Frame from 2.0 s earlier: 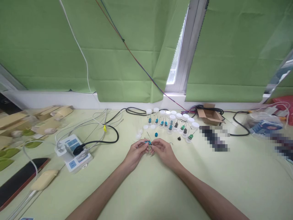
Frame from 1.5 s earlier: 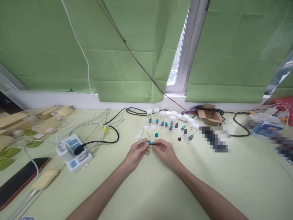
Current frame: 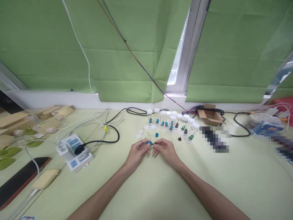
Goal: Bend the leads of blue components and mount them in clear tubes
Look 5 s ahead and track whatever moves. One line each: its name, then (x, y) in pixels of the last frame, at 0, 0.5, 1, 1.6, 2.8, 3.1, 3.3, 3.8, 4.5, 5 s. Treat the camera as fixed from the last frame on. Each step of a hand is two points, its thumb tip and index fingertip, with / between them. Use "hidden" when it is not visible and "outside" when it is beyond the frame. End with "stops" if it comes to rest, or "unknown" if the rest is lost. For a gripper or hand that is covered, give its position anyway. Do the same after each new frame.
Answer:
right hand: (154, 145)/(155, 145) (154, 145)/(154, 147) (153, 146)/(155, 146) (153, 145)/(154, 147) (155, 142)/(156, 145) (155, 144)/(155, 145) (153, 147)/(155, 145) (153, 146)/(154, 147) (153, 147)/(154, 147) (155, 143)/(155, 152)

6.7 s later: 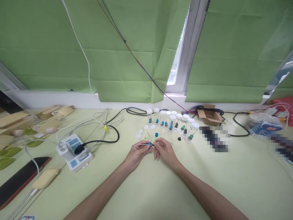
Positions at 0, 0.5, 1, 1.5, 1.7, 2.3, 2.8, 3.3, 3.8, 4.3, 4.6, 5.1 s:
left hand: (150, 146)/(150, 143) (149, 145)/(150, 142) (148, 142)/(150, 142) (148, 143)/(148, 144) (148, 143)/(148, 144) (149, 143)/(148, 144) (148, 143)/(148, 143) (148, 143)/(148, 144) (149, 142)/(150, 144) (147, 140)/(151, 147) stops

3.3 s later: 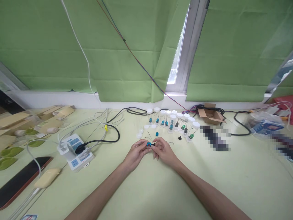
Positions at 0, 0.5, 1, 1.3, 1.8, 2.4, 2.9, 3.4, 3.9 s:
left hand: (148, 142)/(148, 143) (149, 142)/(150, 144) (148, 139)/(151, 146) (146, 138)/(149, 144) (147, 139)/(149, 144) (148, 140)/(150, 147) (146, 138)/(148, 153) stops
right hand: (152, 146)/(154, 143) (154, 142)/(155, 147) (155, 141)/(157, 149) (153, 145)/(153, 144) (154, 143)/(153, 147) (154, 144)/(155, 150) (155, 141)/(155, 151) (153, 145)/(154, 148) (154, 144)/(153, 143)

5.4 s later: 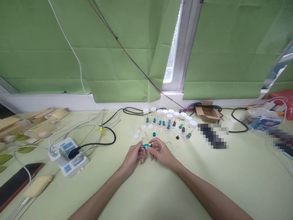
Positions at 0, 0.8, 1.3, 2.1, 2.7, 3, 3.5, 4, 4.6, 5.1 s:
right hand: (149, 147)/(150, 146) (149, 148)/(150, 145) (151, 144)/(152, 151) (151, 143)/(151, 147) (151, 144)/(151, 153) (149, 149)/(150, 146) (150, 145)/(151, 153) (150, 147)/(151, 151) (149, 149)/(150, 149) (149, 148)/(150, 147)

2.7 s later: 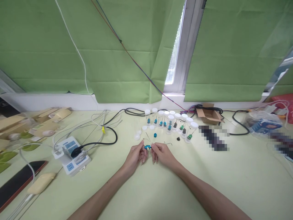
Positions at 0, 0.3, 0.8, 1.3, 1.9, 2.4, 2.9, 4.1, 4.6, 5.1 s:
right hand: (152, 145)/(152, 153) (150, 149)/(151, 146) (151, 145)/(152, 154) (151, 147)/(152, 152) (150, 149)/(151, 149) (150, 148)/(151, 147) (152, 144)/(153, 156) (150, 149)/(151, 149) (150, 147)/(150, 149) (152, 145)/(152, 155)

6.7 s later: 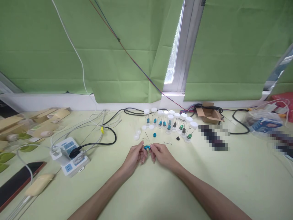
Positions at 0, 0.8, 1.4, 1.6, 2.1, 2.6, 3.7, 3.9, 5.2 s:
right hand: (151, 145)/(152, 154) (150, 146)/(150, 153) (150, 146)/(152, 155) (149, 148)/(150, 150) (150, 146)/(152, 155) (149, 148)/(152, 154) (148, 150)/(149, 148) (149, 149)/(151, 154) (148, 150)/(151, 151)

